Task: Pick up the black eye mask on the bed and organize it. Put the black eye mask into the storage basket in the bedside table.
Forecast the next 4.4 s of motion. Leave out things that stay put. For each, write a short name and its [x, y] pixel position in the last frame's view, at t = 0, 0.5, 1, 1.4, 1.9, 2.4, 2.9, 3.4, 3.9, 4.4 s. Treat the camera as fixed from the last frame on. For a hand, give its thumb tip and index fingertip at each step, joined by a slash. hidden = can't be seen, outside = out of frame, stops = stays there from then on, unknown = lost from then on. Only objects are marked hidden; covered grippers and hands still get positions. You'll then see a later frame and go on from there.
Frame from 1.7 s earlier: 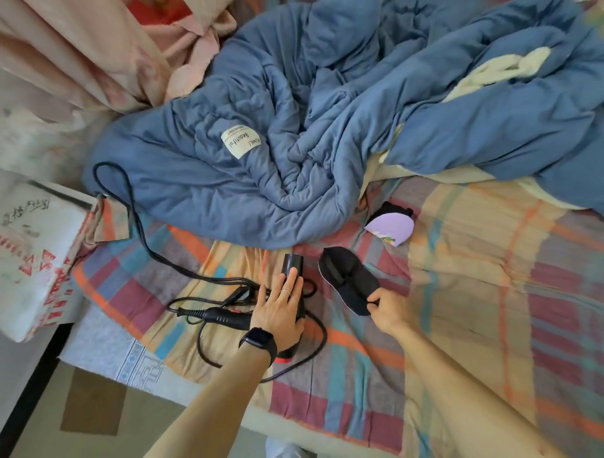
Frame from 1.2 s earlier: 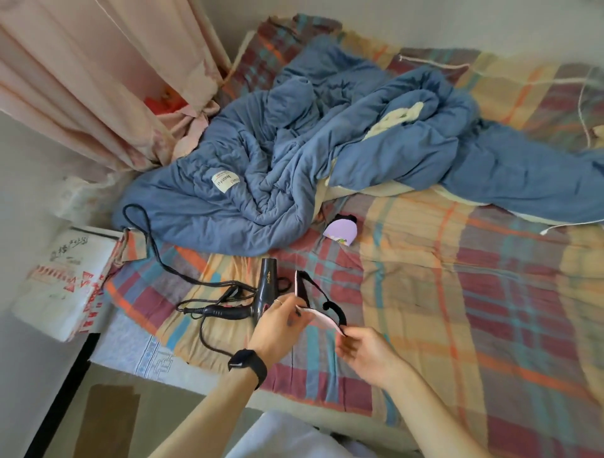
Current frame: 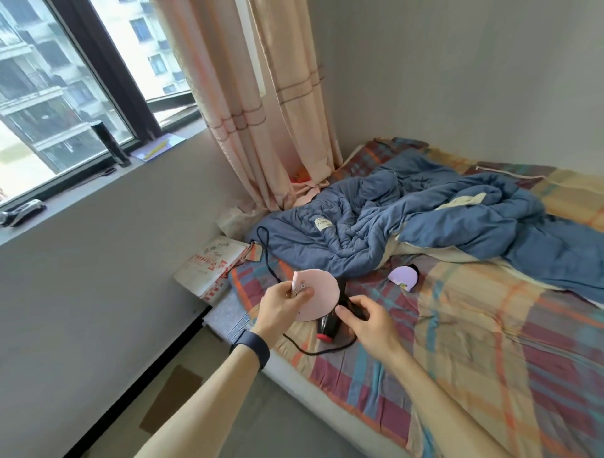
black and pink eye mask: [315, 294] [262, 277] [297, 300] [320, 285] [376, 313] [544, 455] outside hidden hidden hidden
left hand: [310, 288]/[307, 294] [264, 272]/[265, 273] [311, 292]/[295, 291] [318, 269]/[315, 276] [363, 304]/[362, 293] [494, 418]/[517, 414] outside unknown
right hand: [339, 305]/[340, 310] [387, 281]/[393, 286] [306, 290]/[302, 285] [334, 307]/[336, 323] [397, 313]/[396, 319] outside outside unknown

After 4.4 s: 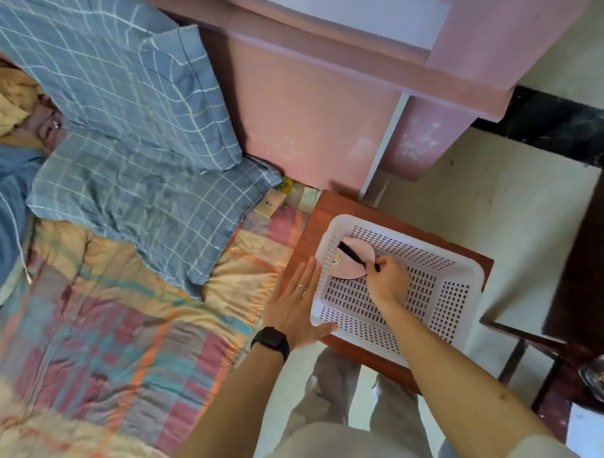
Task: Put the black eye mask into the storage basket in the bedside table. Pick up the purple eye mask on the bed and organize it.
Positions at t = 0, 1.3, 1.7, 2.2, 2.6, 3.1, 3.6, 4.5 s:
left hand: [338, 321]/[318, 263] outside unknown
right hand: [369, 261]/[373, 268] outside unknown

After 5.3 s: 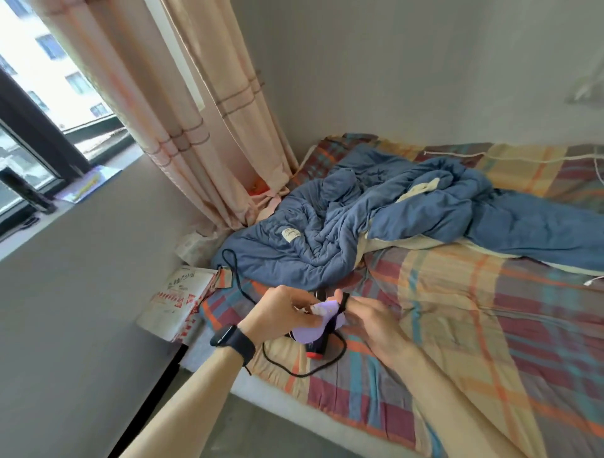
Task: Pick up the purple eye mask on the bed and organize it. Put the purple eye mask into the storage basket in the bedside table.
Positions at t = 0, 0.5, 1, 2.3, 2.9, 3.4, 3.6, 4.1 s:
purple eye mask: [316, 321] [305, 292] [311, 318] outside hidden hidden outside outside
left hand: [320, 316]/[315, 313] [295, 289]/[287, 284] [299, 314]/[298, 308] outside outside outside outside outside
right hand: [335, 295]/[325, 308] [328, 305]/[339, 326] [322, 336]/[345, 356] unknown

